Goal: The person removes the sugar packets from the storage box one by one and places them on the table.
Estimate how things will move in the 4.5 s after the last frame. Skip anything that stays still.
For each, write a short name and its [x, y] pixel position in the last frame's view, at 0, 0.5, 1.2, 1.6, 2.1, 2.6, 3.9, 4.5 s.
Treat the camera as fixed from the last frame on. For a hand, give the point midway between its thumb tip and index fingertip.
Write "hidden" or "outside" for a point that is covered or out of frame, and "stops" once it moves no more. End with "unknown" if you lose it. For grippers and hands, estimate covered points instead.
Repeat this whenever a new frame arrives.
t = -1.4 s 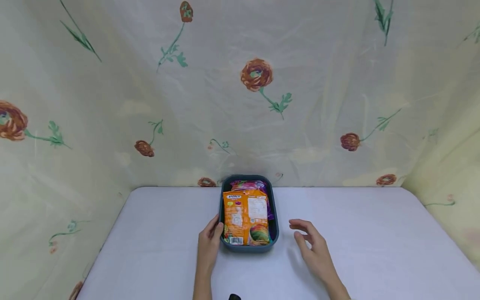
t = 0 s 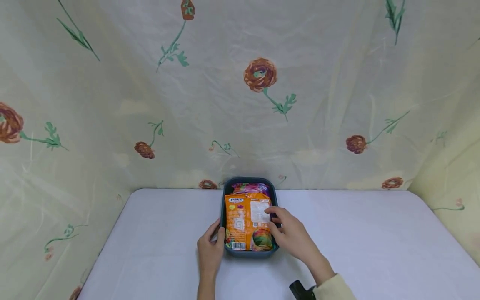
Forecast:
orange candy packet: [248, 222] [248, 223] [247, 222] [243, 220] [244, 220] [247, 219] [267, 209] [273, 207]
right hand: [273, 213] [272, 213] [269, 216] [263, 218] [264, 216] [266, 213] [289, 200] [295, 198]

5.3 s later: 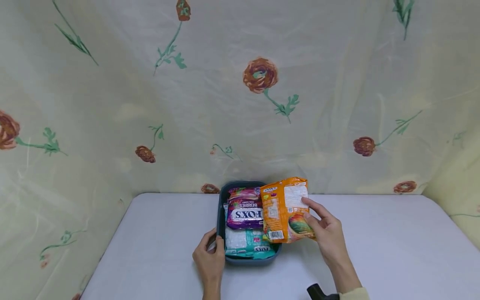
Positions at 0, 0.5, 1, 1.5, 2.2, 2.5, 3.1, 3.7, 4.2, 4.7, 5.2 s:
orange candy packet: [287, 210] [295, 210] [301, 211] [304, 216] [301, 221] stops
right hand: [309, 201] [318, 201] [323, 202] [325, 205] [321, 209] [320, 212] [319, 215] [319, 217] [319, 211] [293, 206] [266, 208]

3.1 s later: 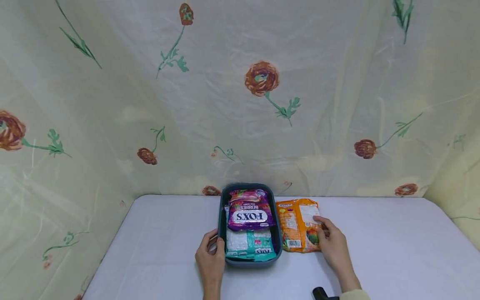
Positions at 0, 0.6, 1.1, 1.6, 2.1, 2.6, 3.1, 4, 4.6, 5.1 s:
right hand: [320, 217] [321, 219] [320, 213] [294, 208] [267, 210] [258, 207] [257, 206] [263, 197] stops

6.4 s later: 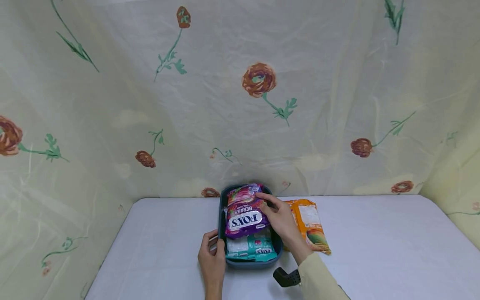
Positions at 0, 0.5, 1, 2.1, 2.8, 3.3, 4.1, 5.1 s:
purple Fox's berries candy packet: [247, 211] [250, 213] [258, 218] [275, 221] [284, 219] [290, 218] [305, 215] [322, 217]
right hand: [267, 196] [270, 198] [280, 203] [295, 203] [302, 202] [310, 201] [325, 199] [340, 201]

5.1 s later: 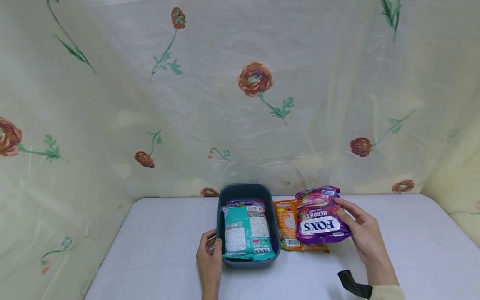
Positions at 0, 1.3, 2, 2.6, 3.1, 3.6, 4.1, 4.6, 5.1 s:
purple Fox's berries candy packet: [321, 215] [336, 221] [340, 221] stops
right hand: [339, 199] [352, 203] [356, 206] [353, 207] [354, 211] [353, 213] [354, 213] [354, 209] [338, 202]

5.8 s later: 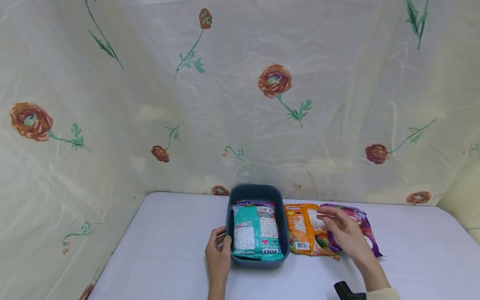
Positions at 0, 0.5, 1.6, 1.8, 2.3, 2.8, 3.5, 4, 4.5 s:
right hand: [324, 208] [310, 211] [278, 220] [274, 216] [267, 218] [271, 217] [268, 216] [268, 214] [274, 214]

